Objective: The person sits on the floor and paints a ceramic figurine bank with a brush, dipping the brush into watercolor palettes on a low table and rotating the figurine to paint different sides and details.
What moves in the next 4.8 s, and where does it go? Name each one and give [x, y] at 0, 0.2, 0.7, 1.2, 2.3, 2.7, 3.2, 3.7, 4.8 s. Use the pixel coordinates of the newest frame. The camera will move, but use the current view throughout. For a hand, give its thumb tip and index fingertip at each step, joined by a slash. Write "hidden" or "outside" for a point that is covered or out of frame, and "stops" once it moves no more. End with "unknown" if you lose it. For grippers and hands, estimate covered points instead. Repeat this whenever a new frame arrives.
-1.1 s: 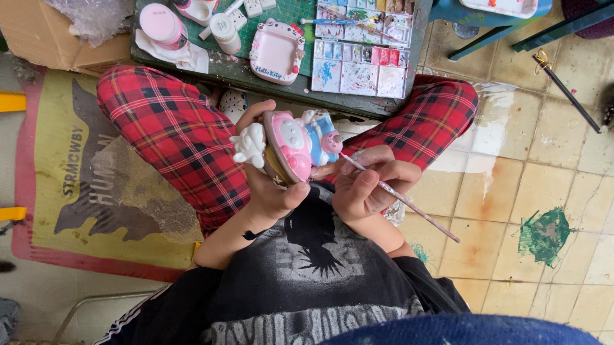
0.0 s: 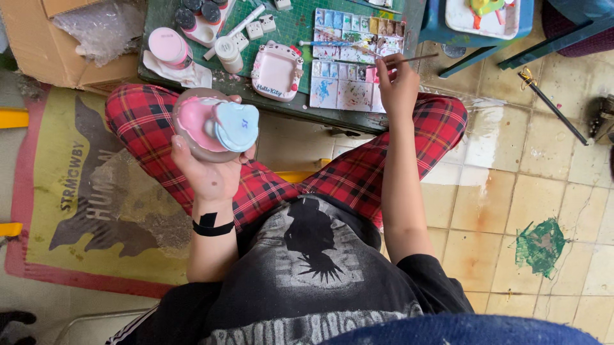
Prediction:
pink, blue and brown ceramic figurine bank: [213, 126] [206, 126] [229, 126] [273, 138] [281, 144] stops
long thin reddish-brown paintbrush: [403, 60] [407, 55] [393, 66] [435, 148] [413, 180] stops
left hand: [167, 138]/[215, 97] [167, 143]/[194, 95] [221, 153]/[211, 92] [284, 165]/[259, 105] [293, 174]/[266, 110] [289, 173]/[264, 105] [290, 175]/[264, 108] [290, 174]/[265, 107] [295, 176]/[265, 110]
right hand: [379, 61]/[383, 64] [380, 58]/[387, 62] [376, 60]/[380, 60] [382, 151]/[378, 140] [353, 172]/[355, 161] [359, 171]/[363, 158] [352, 171]/[355, 164] [351, 172]/[351, 171] [352, 170]/[357, 159]

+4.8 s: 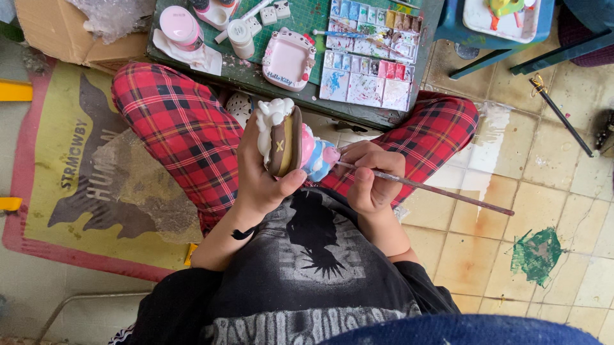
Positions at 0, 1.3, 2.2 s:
long thin reddish-brown paintbrush: [425, 187] [429, 184] [442, 126]
left hand: [304, 174]/[278, 106] [306, 174]/[280, 105] [327, 184]/[282, 116]
right hand: [362, 171]/[367, 160] [370, 169]/[372, 159] [425, 102]/[421, 95]

